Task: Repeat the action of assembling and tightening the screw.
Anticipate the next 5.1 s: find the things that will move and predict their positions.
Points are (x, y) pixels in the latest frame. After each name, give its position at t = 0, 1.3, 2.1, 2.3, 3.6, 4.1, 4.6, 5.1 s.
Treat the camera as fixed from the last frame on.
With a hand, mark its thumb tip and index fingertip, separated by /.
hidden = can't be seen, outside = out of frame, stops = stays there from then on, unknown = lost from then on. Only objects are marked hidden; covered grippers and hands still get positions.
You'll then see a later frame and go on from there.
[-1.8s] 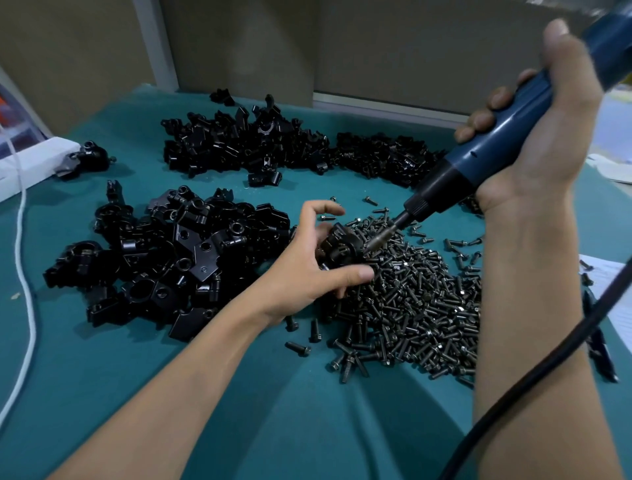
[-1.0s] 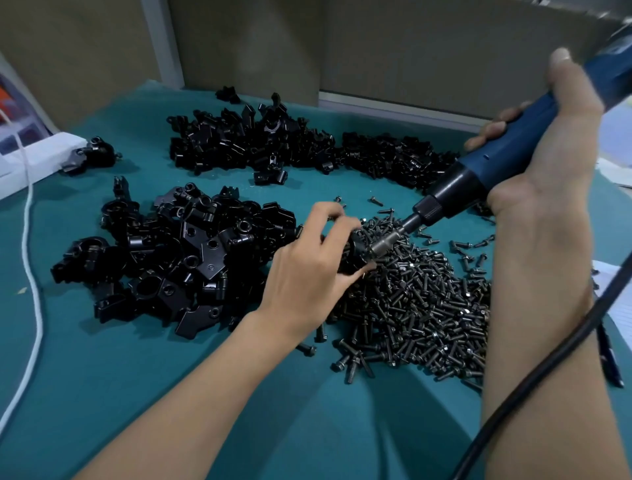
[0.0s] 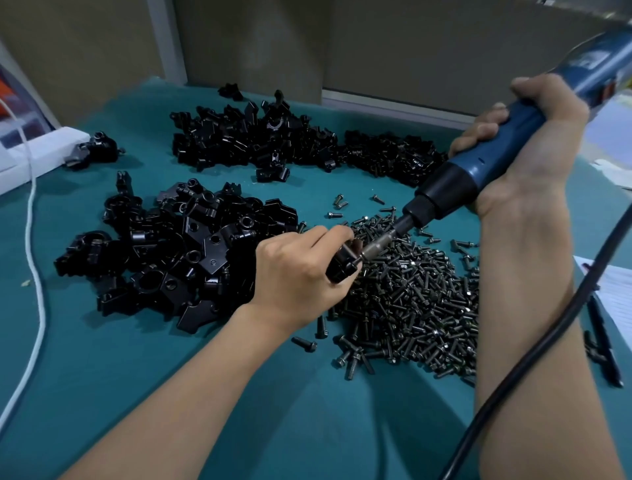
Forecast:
blue electric screwdriver: (513, 133) (535, 125) (525, 126) (523, 127) (524, 124) (497, 126) (515, 121) (506, 124)
black metal clamp bracket: (341, 263) (346, 261) (339, 259) (337, 258) (336, 258) (329, 255) stops
left hand: (349, 249)/(344, 239) (378, 259)/(366, 274) (366, 247)/(355, 254) (363, 246)/(352, 253) (361, 242)/(350, 241) (354, 244)/(343, 258) (363, 244)/(352, 252) (354, 238)/(342, 240)
right hand: (498, 91)/(509, 114) (530, 74)/(528, 100) (515, 80)/(518, 103) (513, 81)/(515, 104) (516, 77)/(509, 101) (486, 71)/(481, 101) (497, 82)/(505, 100) (488, 82)/(492, 100)

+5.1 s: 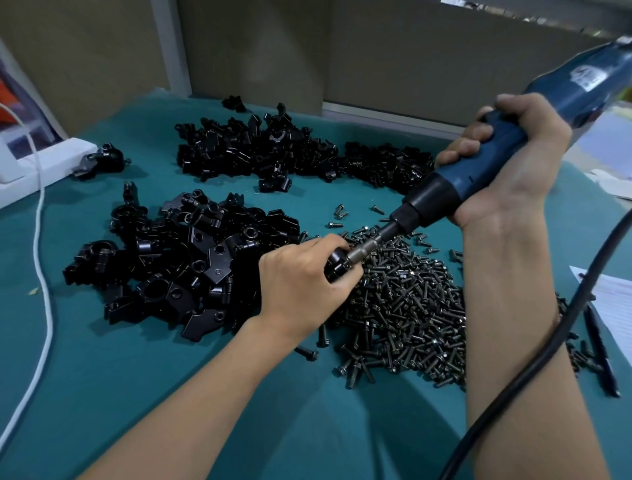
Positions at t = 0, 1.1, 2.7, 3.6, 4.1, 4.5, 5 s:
blue electric screwdriver: (502, 144) (517, 141) (504, 148) hidden hidden hidden (506, 144)
left hand: (356, 250)/(345, 252) (376, 268)/(367, 278) (358, 254)/(342, 258) (370, 266)/(354, 278) (374, 269)/(358, 283) (363, 262)/(349, 275) (365, 263)/(355, 277)
right hand: (484, 104)/(488, 121) (500, 103)/(507, 117) (487, 112)/(494, 131) unknown

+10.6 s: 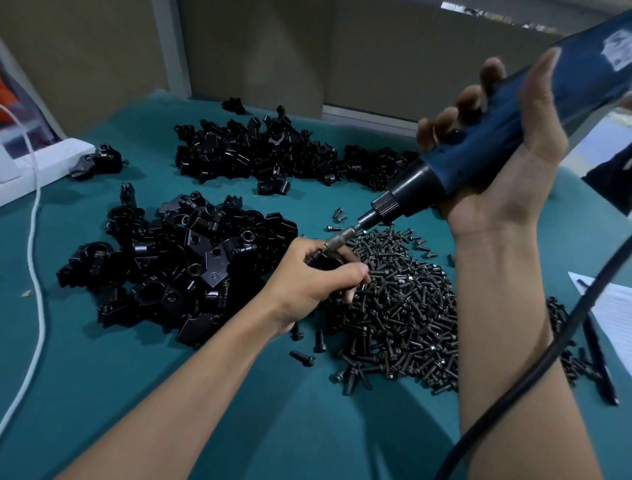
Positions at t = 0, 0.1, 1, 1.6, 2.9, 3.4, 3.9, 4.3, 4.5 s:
blue electric screwdriver: hidden (491, 128) (506, 147) (489, 152) hidden hidden hidden (525, 143) (519, 141)
black metal clamp bracket: (325, 262) (330, 270) (341, 278) (330, 271) hidden hidden hidden (317, 255) (321, 256)
left hand: (364, 270)/(365, 283) (371, 278)/(368, 290) (377, 285)/(366, 293) (349, 255)/(335, 262) unknown

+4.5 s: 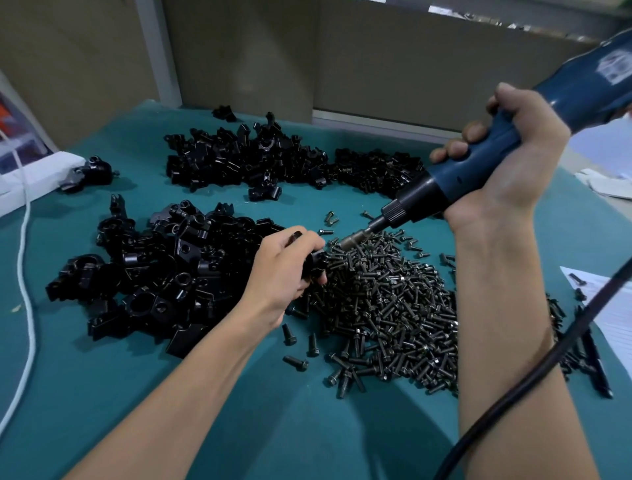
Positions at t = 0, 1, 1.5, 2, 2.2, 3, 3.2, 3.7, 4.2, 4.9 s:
blue electric screwdriver: (500, 142) (465, 141) (463, 143) (461, 145) (462, 148) (469, 149) (467, 145) (473, 153) (570, 196) (397, 384)
black metal clamp bracket: (312, 261) (310, 256) (306, 254) (308, 255) (302, 251) (302, 252) (302, 251) (303, 256) (306, 251) (291, 236)
left hand: (319, 242)/(308, 258) (327, 247)/(328, 263) (329, 245)/(330, 261) (331, 246)/(329, 264) (317, 239)/(310, 255) (313, 237)/(307, 255) (314, 236)/(308, 254) (316, 232)/(307, 248) (294, 212)/(311, 245) (305, 223)/(305, 221)
right hand: (478, 99)/(482, 112) (440, 104)/(448, 114) unknown

